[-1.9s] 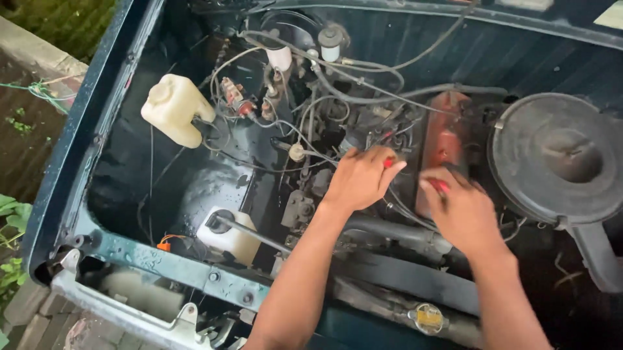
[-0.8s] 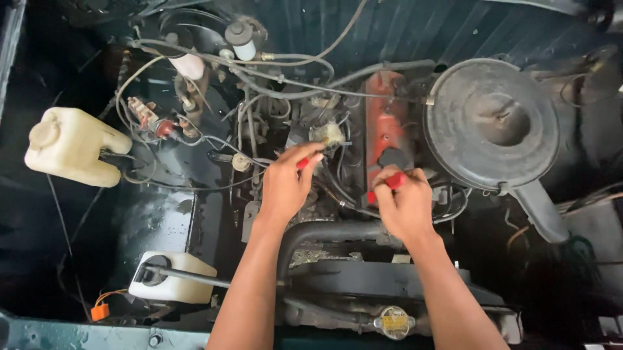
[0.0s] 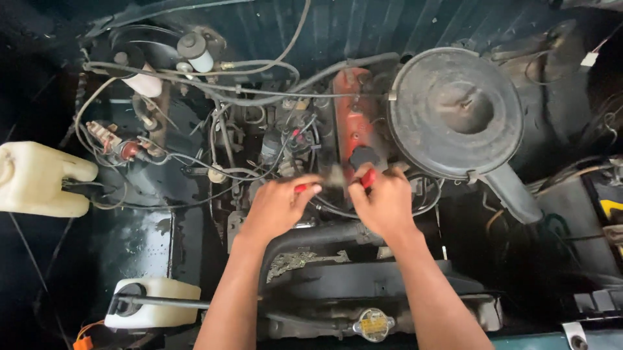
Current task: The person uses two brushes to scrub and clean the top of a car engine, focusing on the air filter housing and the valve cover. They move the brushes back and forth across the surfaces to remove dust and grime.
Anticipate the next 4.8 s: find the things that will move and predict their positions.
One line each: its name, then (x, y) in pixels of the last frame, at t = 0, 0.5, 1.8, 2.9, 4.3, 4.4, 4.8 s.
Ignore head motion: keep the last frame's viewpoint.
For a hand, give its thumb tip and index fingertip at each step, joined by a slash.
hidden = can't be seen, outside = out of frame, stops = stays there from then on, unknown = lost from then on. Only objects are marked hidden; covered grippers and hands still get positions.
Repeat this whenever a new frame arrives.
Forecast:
red-handled brush with pale bristles: (314, 184) (313, 172) (292, 161) (285, 159) (263, 156) (266, 156) (272, 155)
red-handled brush with dark bristles: (367, 179) (350, 186) (344, 183) (332, 195) (345, 192) stops
left hand: (315, 191)/(321, 185) (322, 183)/(326, 174) (295, 170)/(300, 159) (292, 167)/(297, 155) (264, 155)/(262, 157) (268, 155)/(265, 156) (272, 157)/(272, 155)
right hand: (361, 182)/(360, 188) (342, 190)/(344, 198) (331, 183)/(336, 190) (319, 196)/(330, 206) (335, 192)/(336, 198) (327, 187)/(327, 195) (329, 194)/(333, 210)

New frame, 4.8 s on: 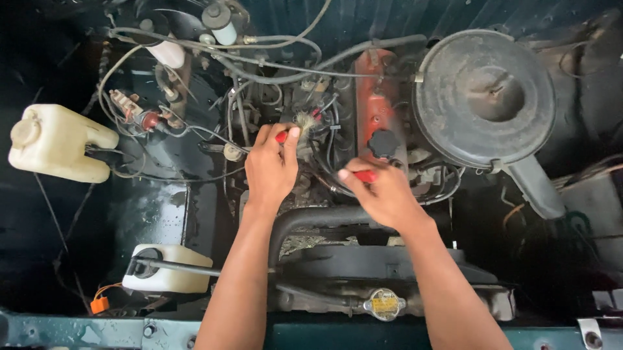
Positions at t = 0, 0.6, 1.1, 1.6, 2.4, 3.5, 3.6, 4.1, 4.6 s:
red-handled brush with pale bristles: (292, 130) (307, 144) (312, 147) (316, 144) (319, 145) (324, 148) (324, 148) (325, 148) (323, 154)
red-handled brush with dark bristles: (361, 176) (369, 169) (376, 174) (371, 180) (369, 181) (400, 153) (378, 165) (410, 154) (404, 153)
left hand: (292, 131)/(292, 131) (312, 142)/(309, 141) (318, 147)/(314, 143) (321, 147)/(321, 143) (322, 148)/(323, 143) (328, 151)/(328, 147) (330, 152)/(330, 147) (331, 152)/(329, 148) (330, 157)/(331, 153)
right hand: (347, 172)/(350, 189) (353, 164)/(371, 186) (358, 175)/(373, 192) (353, 178)/(363, 197) (351, 180)/(362, 195) (394, 157)/(409, 183) (366, 166)/(387, 189) (411, 153)/(417, 176) (391, 152)/(403, 180)

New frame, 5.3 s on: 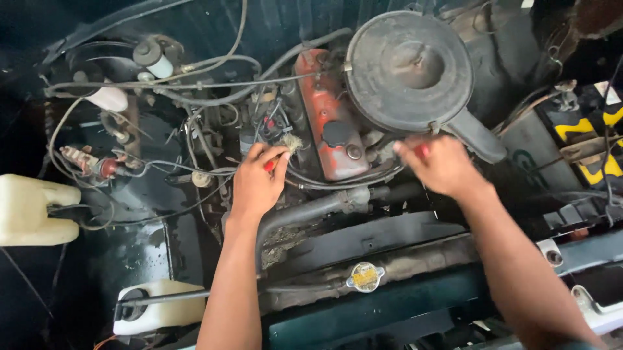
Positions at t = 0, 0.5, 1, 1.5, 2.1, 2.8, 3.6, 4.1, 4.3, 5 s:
red-handled brush with pale bristles: (279, 156) (279, 156) (300, 168) stops
red-handled brush with dark bristles: (417, 153) (423, 151) (440, 145) (422, 154) (409, 157) (409, 145) (409, 144) (409, 144) (410, 142) (415, 148)
left hand: (287, 156)/(288, 153) (287, 155)/(288, 152) (308, 167)/(311, 165) stops
right hand: (394, 148)/(423, 171) (408, 143)/(408, 165) (421, 134)/(428, 156) (407, 149)/(409, 167) (394, 155)/(401, 151) (393, 148)/(398, 145) (396, 144)/(404, 148) (401, 146)/(405, 155) (394, 143)/(403, 143) (400, 144)/(403, 161)

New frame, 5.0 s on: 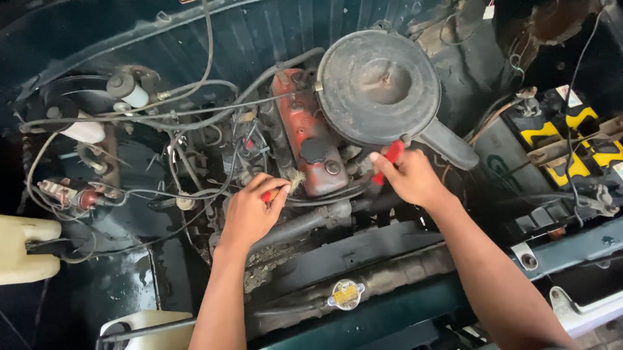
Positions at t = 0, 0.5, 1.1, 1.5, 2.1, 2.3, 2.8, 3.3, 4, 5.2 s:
red-handled brush with dark bristles: (387, 160) (394, 153) (392, 156) (381, 168) (381, 167) (403, 152) (406, 154) (396, 167) (365, 157) (339, 181)
right hand: (373, 158)/(378, 174) (381, 155)/(391, 164) (379, 158)/(388, 166) (367, 167)/(377, 180) (368, 165)/(376, 179) (388, 152)/(396, 155) (388, 150)/(395, 156) (379, 164)/(390, 166) (353, 159)/(366, 169) (331, 186)/(329, 188)

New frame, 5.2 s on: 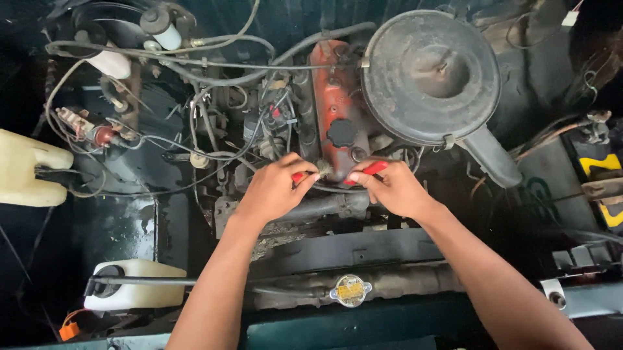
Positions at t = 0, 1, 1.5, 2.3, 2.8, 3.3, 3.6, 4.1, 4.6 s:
red-handled brush with dark bristles: (365, 173) (400, 147) (376, 182) (365, 198) (372, 197) (376, 193) (383, 188) stops
right hand: (355, 176)/(352, 178) (387, 152)/(400, 162) (365, 188)/(367, 196) (354, 208)/(354, 213) (356, 198)/(366, 210) (359, 195)/(371, 208) (365, 183)/(369, 196) stops

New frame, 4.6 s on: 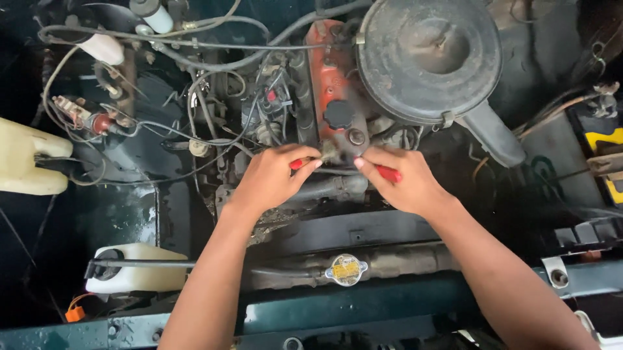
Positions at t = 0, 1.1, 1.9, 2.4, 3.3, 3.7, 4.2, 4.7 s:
red-handled brush with pale bristles: (311, 160) (309, 160) (349, 200) (350, 193) (351, 193) (351, 188) (358, 187) (370, 199)
red-handled brush with dark bristles: (377, 169) (373, 177) (403, 152) (407, 152) (398, 151) (395, 153) (389, 151) (390, 152)
left hand: (315, 164)/(321, 158) (311, 166)/(315, 161) (355, 208)/(356, 203) (352, 197)/(351, 194) (353, 202)/(351, 199) (354, 196)/(351, 192) (361, 193)/(358, 189) (370, 203)/(368, 202)
right hand: (361, 161)/(366, 174) (361, 178)/(357, 188) (387, 139)/(393, 152) (391, 136)/(400, 154) (384, 136)/(390, 150) (380, 138)/(386, 151) stops

